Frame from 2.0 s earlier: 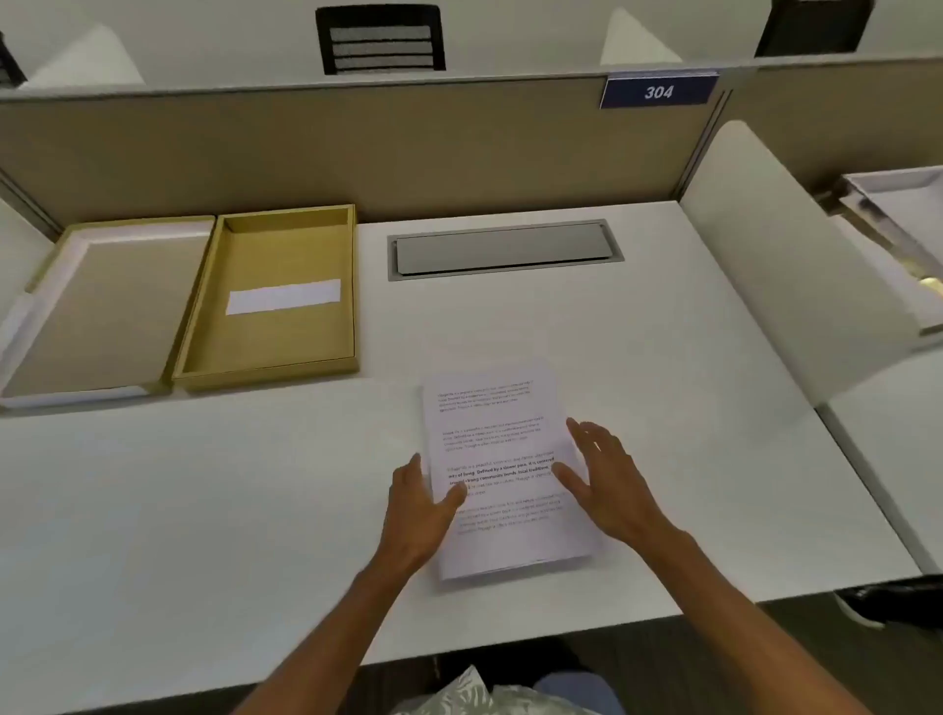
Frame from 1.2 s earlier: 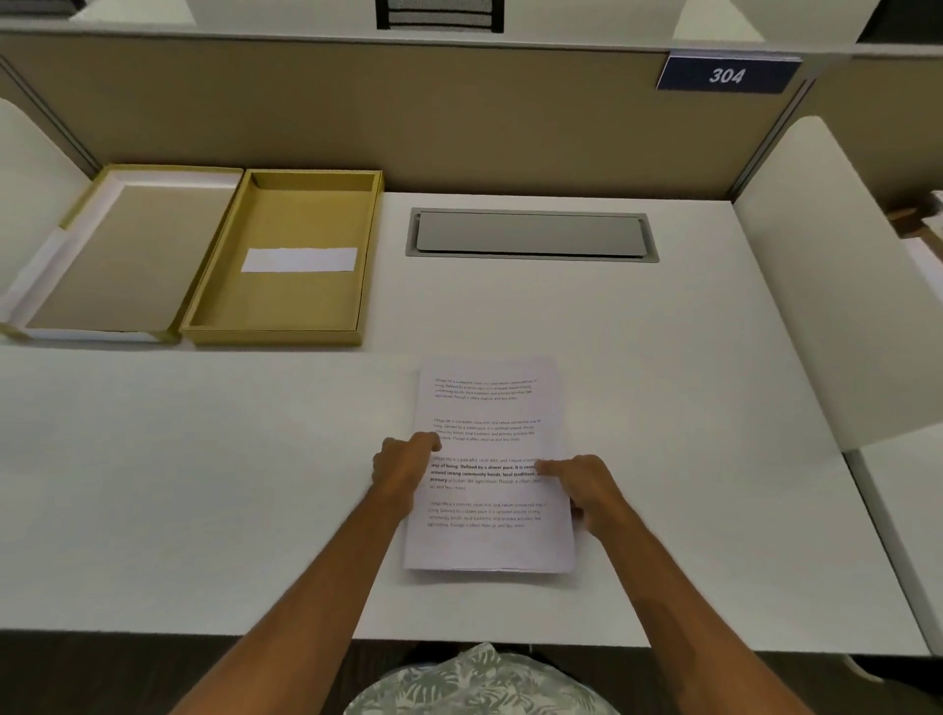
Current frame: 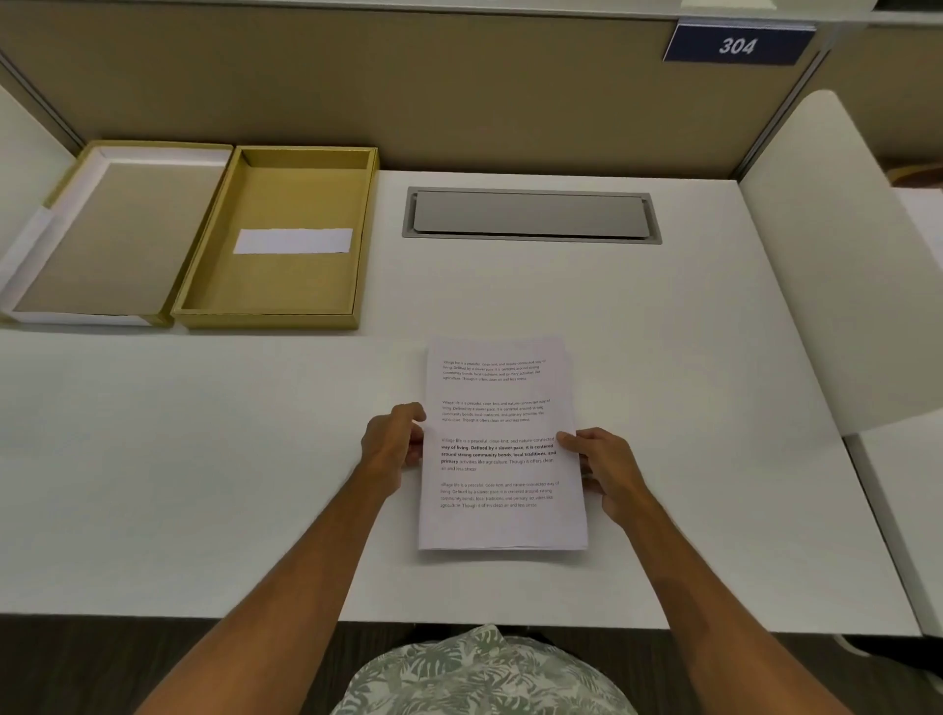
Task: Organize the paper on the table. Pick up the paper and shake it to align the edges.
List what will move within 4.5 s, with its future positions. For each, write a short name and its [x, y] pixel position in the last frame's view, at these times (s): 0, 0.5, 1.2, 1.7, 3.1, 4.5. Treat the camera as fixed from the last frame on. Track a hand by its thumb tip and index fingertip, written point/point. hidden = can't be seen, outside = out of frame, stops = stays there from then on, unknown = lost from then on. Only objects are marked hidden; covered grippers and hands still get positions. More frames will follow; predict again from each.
stack of printed paper: [501, 441] [500, 439] [495, 377] [493, 369] [491, 371] [446, 379]
left hand: [423, 417]/[426, 433] [434, 431]/[436, 429] [406, 410]/[409, 368] [399, 402]/[406, 366] [400, 395]/[404, 362] [360, 391]/[366, 374]
right hand: [559, 438]/[562, 444] [552, 430]/[553, 429] [561, 401]/[565, 371] [560, 400]/[562, 368] [561, 386]/[564, 354] [519, 372]/[509, 362]

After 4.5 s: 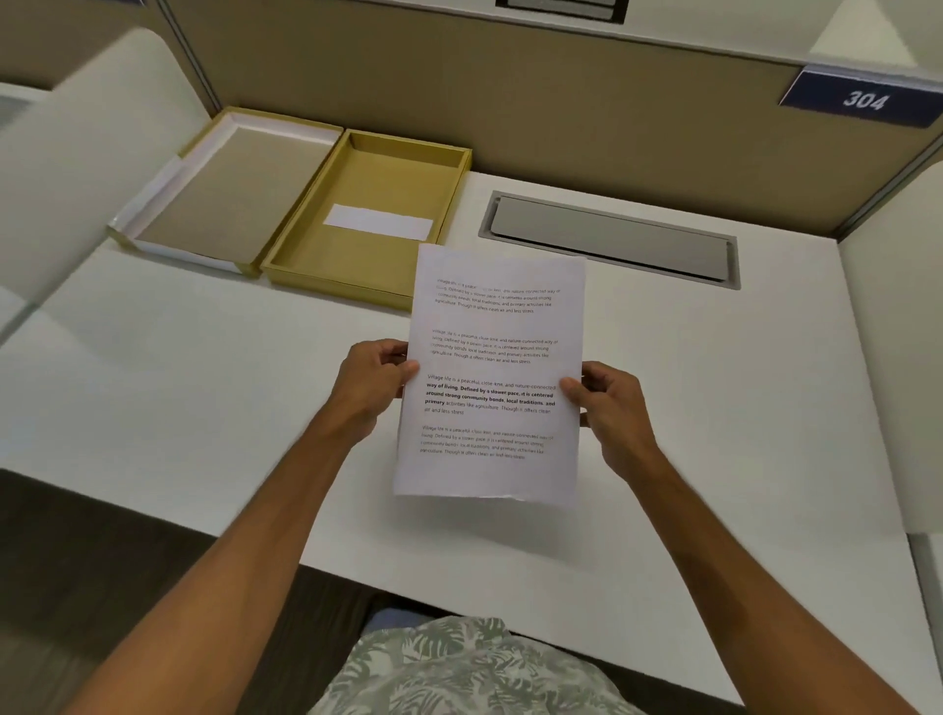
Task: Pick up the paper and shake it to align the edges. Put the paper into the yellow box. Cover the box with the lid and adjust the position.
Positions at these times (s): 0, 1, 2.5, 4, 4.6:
stack of printed paper: [494, 374] [354, 210] [361, 200] [301, 166] hidden
yellow box lid with white label: [231, 192] [231, 192] [231, 192] [272, 139] [363, 191]
left hand: [411, 368]/[419, 353] [301, 190]/[300, 183] [308, 178]/[308, 177] [250, 245]/[215, 223] [277, 272]/[260, 233]
right hand: [566, 383]/[558, 371] [418, 223]/[411, 222] [413, 208]/[424, 214] [281, 151]/[277, 159] [362, 171]/[374, 186]

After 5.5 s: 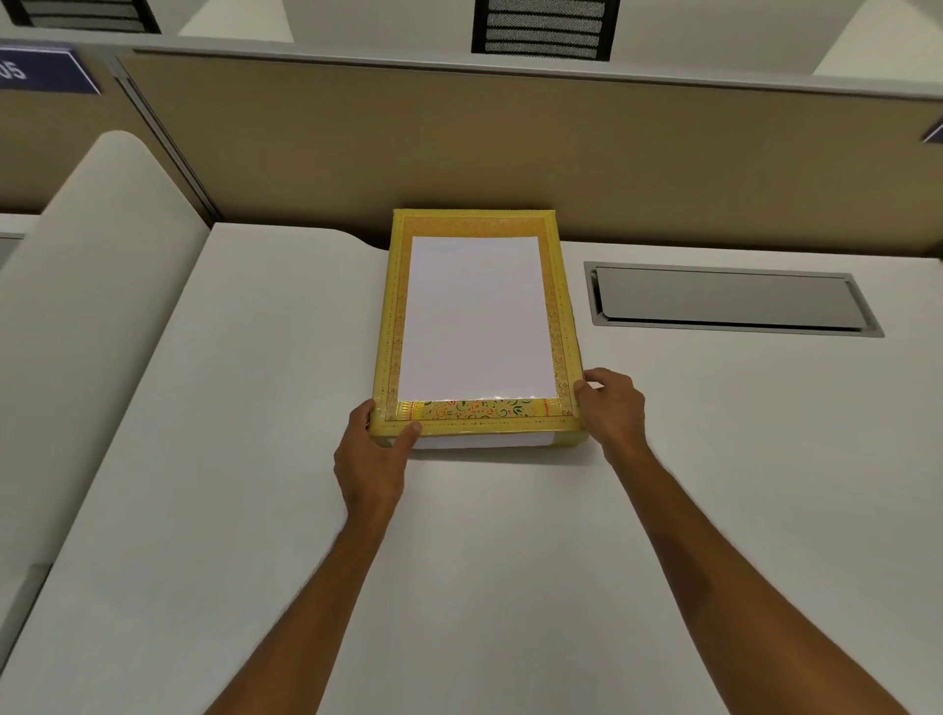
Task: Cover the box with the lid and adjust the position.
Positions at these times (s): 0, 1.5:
left hand: [416, 422]/[377, 400] [432, 311]/[409, 279]
right hand: [585, 379]/[581, 373] [529, 292]/[542, 271]

